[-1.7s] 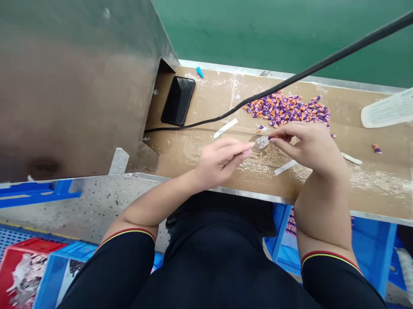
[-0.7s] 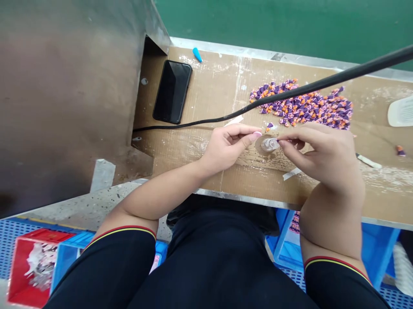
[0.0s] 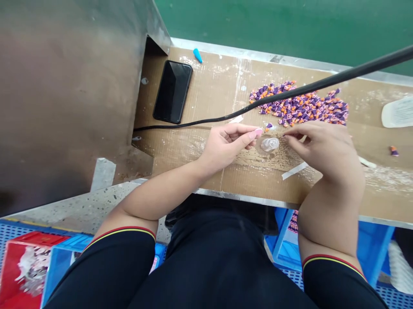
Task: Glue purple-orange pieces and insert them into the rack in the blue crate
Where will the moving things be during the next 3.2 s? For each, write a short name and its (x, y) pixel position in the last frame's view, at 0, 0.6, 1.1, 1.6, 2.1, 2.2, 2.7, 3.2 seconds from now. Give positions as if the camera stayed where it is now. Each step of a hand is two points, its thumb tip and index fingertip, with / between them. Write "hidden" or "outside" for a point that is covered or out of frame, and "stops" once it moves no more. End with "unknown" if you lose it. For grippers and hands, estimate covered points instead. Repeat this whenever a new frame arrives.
purple-orange piece: (284, 136) (265, 134) (262, 136) (262, 136) (265, 136) (264, 134) (257, 131) (332, 163)
left hand: (268, 134)/(262, 134) (268, 134)/(263, 133) (268, 137)/(264, 135) (261, 142)/(268, 139) (259, 149)/(272, 138) (259, 149)/(272, 137) (256, 144)/(272, 135) (259, 153)/(271, 137)
right hand: (287, 135)/(283, 138) (264, 138)/(261, 136) (261, 142)/(260, 137) (260, 142)/(258, 142) (262, 141)/(259, 139) (262, 141)/(259, 140) (244, 135)/(243, 132) (332, 166)/(323, 163)

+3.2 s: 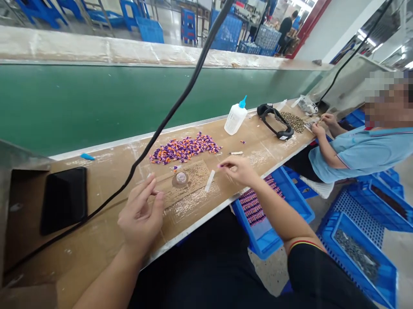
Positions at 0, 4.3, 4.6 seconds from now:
purple-orange piece: (176, 168) (187, 167) (178, 178)
right hand: (221, 168)/(216, 170) (190, 167)/(191, 166) (185, 174)/(183, 177)

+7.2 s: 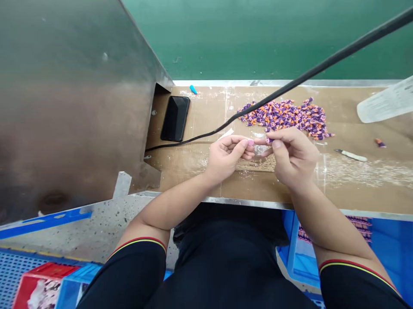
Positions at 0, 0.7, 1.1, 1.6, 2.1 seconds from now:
purple-orange piece: (268, 141) (255, 143) (252, 143) (250, 144) (254, 143)
left hand: (255, 139)/(253, 145) (247, 136)/(249, 141) (247, 137)/(250, 143) (247, 141)/(252, 146) (249, 153)/(257, 142)
right hand: (274, 140)/(263, 137) (254, 146)/(250, 141) (249, 147)/(249, 145) (248, 150)/(247, 147) (252, 149)/(250, 146)

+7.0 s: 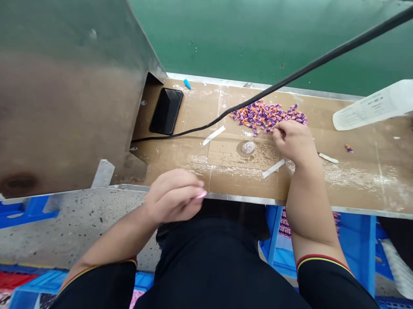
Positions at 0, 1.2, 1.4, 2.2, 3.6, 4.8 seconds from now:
purple-orange piece: (272, 130) (254, 145) (252, 146) (248, 140) (242, 136) (242, 138)
small pink disc: (201, 195) (236, 136) (236, 135) (236, 134) (237, 135) (240, 138)
left hand: (199, 194)/(197, 195) (241, 137)/(239, 137) (242, 137)/(239, 137) (243, 136)/(240, 132) (241, 134)/(240, 137) (241, 144)/(245, 140)
right hand: (274, 131)/(272, 137) (256, 145)/(251, 147) (253, 147)/(249, 149) (247, 141)/(246, 139) (240, 141)/(239, 137) (240, 142)/(240, 144)

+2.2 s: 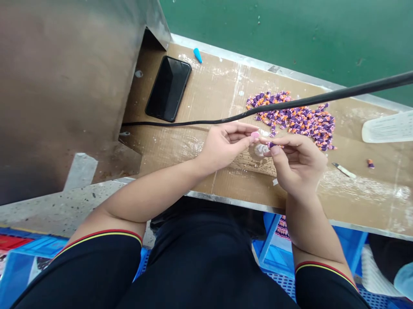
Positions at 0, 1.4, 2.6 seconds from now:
small pink disc: (256, 135) (261, 139) (264, 142)
left hand: (266, 140)/(260, 132) (270, 141)/(262, 140) (265, 152)/(270, 146)
right hand: (270, 146)/(269, 144) (261, 145)/(262, 141) (261, 146)/(261, 149)

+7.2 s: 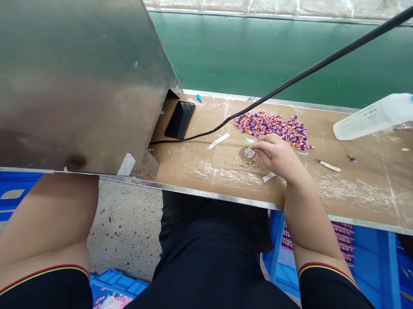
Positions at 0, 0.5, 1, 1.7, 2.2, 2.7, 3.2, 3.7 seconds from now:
purple-orange piece: (251, 149) (251, 148) (257, 140) (254, 139) (248, 142) (248, 141) (245, 140) (245, 140)
small pink disc: hidden hidden (182, 181) (242, 140) (245, 141) (241, 137) (241, 138) (243, 140)
right hand: (254, 148)/(247, 150) (253, 147)/(247, 150) (258, 139)/(253, 140) (256, 138)/(252, 137) (250, 140)/(248, 141) (247, 142)/(246, 140) (244, 144)/(242, 140) (243, 145)/(242, 143)

